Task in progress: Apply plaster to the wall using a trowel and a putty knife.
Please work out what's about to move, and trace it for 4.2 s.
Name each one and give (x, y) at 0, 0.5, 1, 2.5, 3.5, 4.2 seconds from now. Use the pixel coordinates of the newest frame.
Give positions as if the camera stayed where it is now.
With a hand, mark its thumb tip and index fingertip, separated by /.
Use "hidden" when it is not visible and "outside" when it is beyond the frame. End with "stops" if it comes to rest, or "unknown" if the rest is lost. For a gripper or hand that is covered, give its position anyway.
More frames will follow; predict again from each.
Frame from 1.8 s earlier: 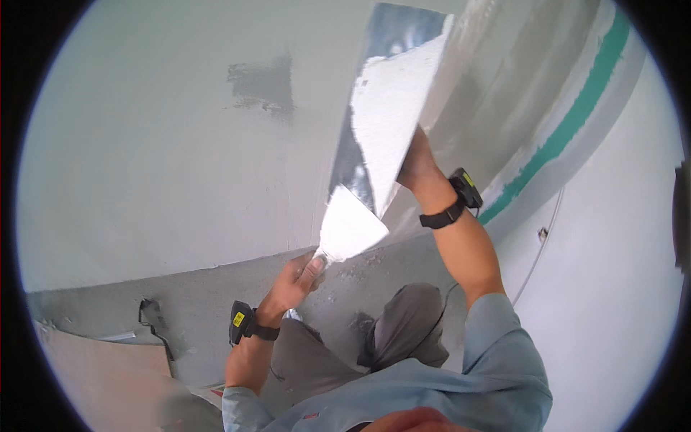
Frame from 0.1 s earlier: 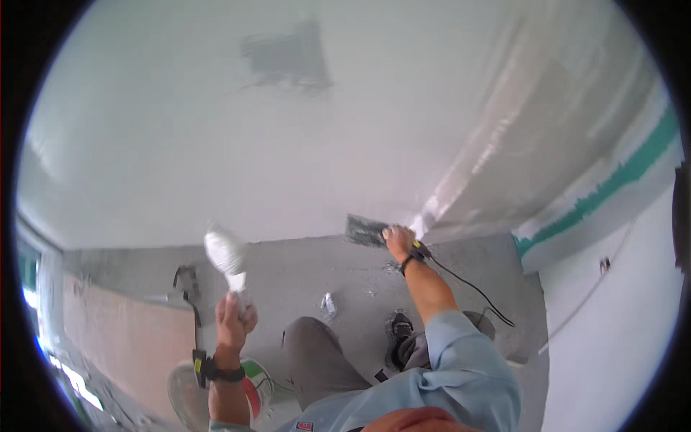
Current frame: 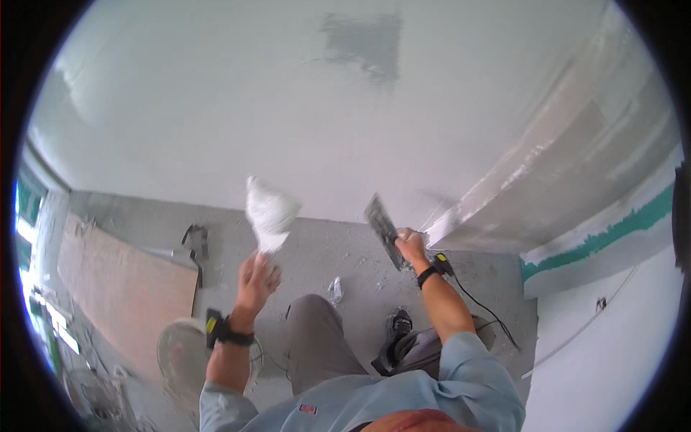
rectangular steel trowel with wooden handle: (387, 232) (345, 248) (374, 49) (354, 260) (361, 185) hidden
plaster-covered putty knife: (270, 221) (314, 233) (309, 262) (257, 261) (279, 298) (252, 273)
left hand: (259, 253)/(272, 258) (282, 254)/(281, 232) (304, 279)/(306, 288) (261, 287)/(275, 295) (282, 318)/(293, 323) (255, 307)/(271, 309)
right hand: (399, 234)/(401, 235) (357, 235)/(334, 227) (421, 51)/(418, 46) (362, 272)/(356, 267) (354, 196)/(359, 190) unknown

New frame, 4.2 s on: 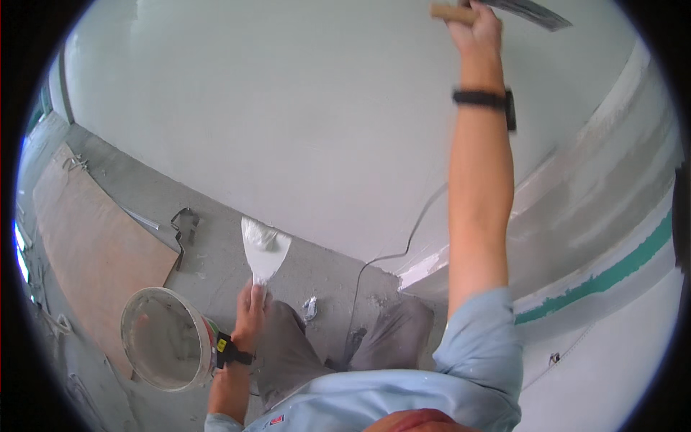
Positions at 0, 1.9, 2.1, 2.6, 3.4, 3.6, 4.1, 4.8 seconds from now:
rectangular steel trowel with wooden handle: (507, 8) (392, 243) (408, 228) (468, 128) (378, 234) (368, 268) (360, 270) (420, 156)
plaster-covered putty knife: (262, 254) (226, 232) (223, 229) (232, 230) (352, 180) (271, 176) (226, 244) (256, 246)
left hand: (255, 284)/(266, 292) (223, 261)/(230, 271) (219, 260)/(227, 269) (229, 257)/(238, 269) (329, 202)/(332, 226) (267, 208)/(277, 220) (235, 268)/(241, 281) (236, 276)/(262, 316)
right hand: (480, 10)/(471, 4) (387, 250)/(390, 249) (404, 233)/(407, 232) (500, 141)/(497, 140) (398, 239)/(393, 237) (376, 268)/(373, 259) (356, 275)/(358, 274) (412, 164)/(416, 162)

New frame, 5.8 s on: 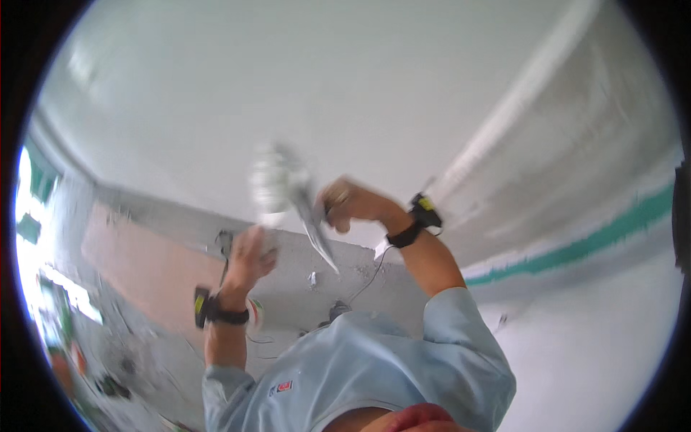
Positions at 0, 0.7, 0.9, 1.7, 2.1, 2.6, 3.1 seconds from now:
rectangular steel trowel with wooden handle: (313, 227) (445, 153) (340, 124) (234, 207) (464, 104) (282, 57) (195, 136)
plaster-covered putty knife: (272, 194) (202, 208) (187, 237) (186, 204) (174, 178) (181, 212) (201, 224)
left hand: (252, 232)/(266, 235) (202, 235)/(219, 244) (183, 261)/(200, 271) (183, 226)/(197, 233) (177, 202)/(193, 210) (179, 234)/(193, 238) (203, 251)/(211, 252)
right hand: (332, 218)/(328, 220) (433, 166)/(437, 164) (332, 142)/(340, 142) (262, 198)/(256, 197) (459, 118)/(462, 118) (275, 74)/(288, 70) (187, 148)/(188, 154)

